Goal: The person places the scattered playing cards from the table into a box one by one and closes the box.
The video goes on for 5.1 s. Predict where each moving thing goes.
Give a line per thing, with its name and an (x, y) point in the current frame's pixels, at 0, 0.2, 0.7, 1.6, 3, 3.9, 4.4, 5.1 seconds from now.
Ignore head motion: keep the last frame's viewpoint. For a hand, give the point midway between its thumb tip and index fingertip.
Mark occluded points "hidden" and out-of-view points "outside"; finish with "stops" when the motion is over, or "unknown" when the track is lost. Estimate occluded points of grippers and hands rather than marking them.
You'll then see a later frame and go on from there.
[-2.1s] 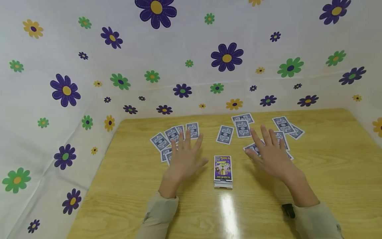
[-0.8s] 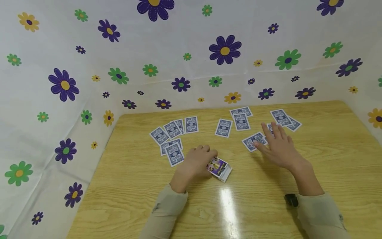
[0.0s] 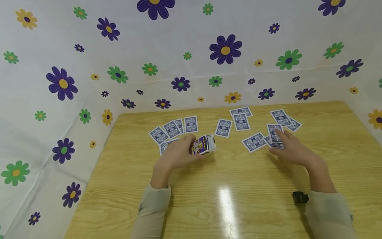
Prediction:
purple playing card box: (201, 145) (198, 144) (196, 142) (194, 141) (200, 133) (205, 134) (204, 136) (204, 137)
blue-backed playing card: (276, 133) (276, 133) (276, 133) (277, 133) (274, 117) (235, 126) (228, 134) (216, 136)
left hand: (194, 148) (191, 147) (189, 145) (187, 143) (194, 133) (197, 135) stops
right hand: (260, 138) (264, 139) (266, 139) (268, 140) (269, 118) (241, 124) (233, 129) (220, 134)

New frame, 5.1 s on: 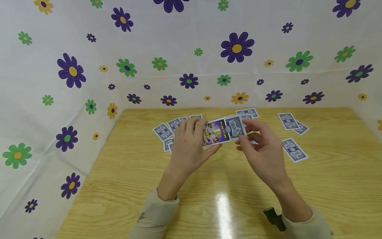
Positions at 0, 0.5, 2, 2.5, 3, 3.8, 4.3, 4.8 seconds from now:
purple playing card box: (213, 133) (214, 133) (217, 133) (217, 132) (213, 130) (203, 127) (201, 126) (206, 128)
left hand: (206, 134) (206, 134) (209, 135) (210, 134) (204, 131) (197, 130) (196, 128) (199, 130)
right hand: (231, 129) (231, 129) (230, 130) (224, 135) (237, 123) (288, 143) (286, 158) (285, 153)

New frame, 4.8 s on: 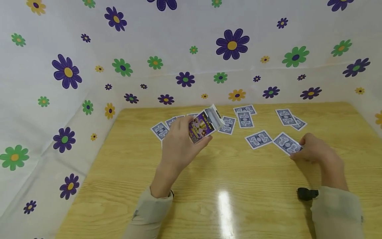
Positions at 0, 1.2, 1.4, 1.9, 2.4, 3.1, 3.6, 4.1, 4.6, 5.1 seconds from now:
purple playing card box: (202, 126) (204, 127) (204, 126) (202, 125) (211, 131) (215, 134) (215, 135) (213, 133) (214, 134) (216, 135)
blue-backed playing card: (288, 145) (278, 118) (268, 116) (267, 124) (271, 134) (253, 118) (244, 124) (240, 128) (239, 129) (237, 132)
left hand: (195, 128) (197, 128) (196, 128) (195, 128) (203, 132) (206, 134) (206, 135) (204, 134) (205, 134) (208, 136)
right hand: (283, 149) (280, 116) (272, 117) (268, 115) (267, 117) (255, 120) (247, 126) (243, 129) (240, 129) (237, 132)

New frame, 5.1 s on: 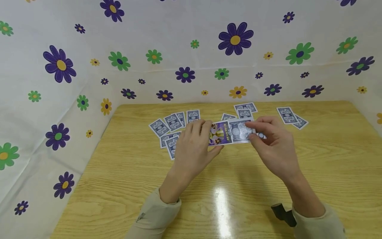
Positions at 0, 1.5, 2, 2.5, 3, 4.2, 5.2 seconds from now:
purple playing card box: (217, 133) (217, 133) (216, 133) (213, 131) (211, 128) (196, 122) (197, 123)
left hand: (209, 134) (208, 134) (207, 134) (204, 133) (204, 131) (192, 122) (192, 124)
right hand: (239, 131) (224, 135) (226, 134) (241, 123) (255, 125) (260, 132) (261, 135)

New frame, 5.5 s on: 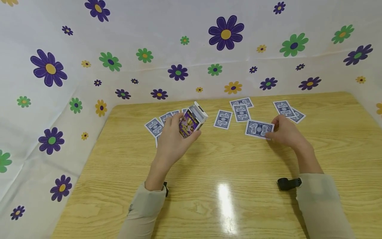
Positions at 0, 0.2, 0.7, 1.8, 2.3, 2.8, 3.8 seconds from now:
purple playing card box: (190, 122) (191, 123) (192, 123) (195, 124) (201, 122) (204, 123) (209, 136)
blue-backed playing card: (260, 129) (260, 129) (266, 120) (269, 105) (259, 109) (258, 109) (243, 118)
left hand: (186, 123) (186, 123) (187, 124) (189, 124) (195, 122) (198, 123) (202, 135)
right hand: (258, 130) (259, 127) (265, 119) (268, 107) (257, 110) (257, 109) (242, 117)

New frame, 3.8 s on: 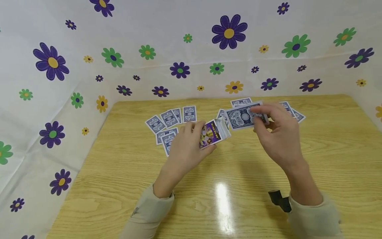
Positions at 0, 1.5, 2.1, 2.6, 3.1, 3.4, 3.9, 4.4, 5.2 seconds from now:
purple playing card box: (209, 134) (212, 135) (212, 134) (209, 133) (207, 132) (208, 131) (207, 129) (202, 127) (188, 121)
blue-backed playing card: (245, 116) (232, 126) (225, 127) hidden hidden hidden hidden hidden hidden
left hand: (203, 134) (206, 135) (206, 135) (203, 133) (202, 132) (201, 131) (199, 131) (194, 128) (181, 124)
right hand: (244, 116) (225, 125) (222, 124) (215, 128) (212, 129) (224, 121) (261, 106) (275, 116) (272, 122)

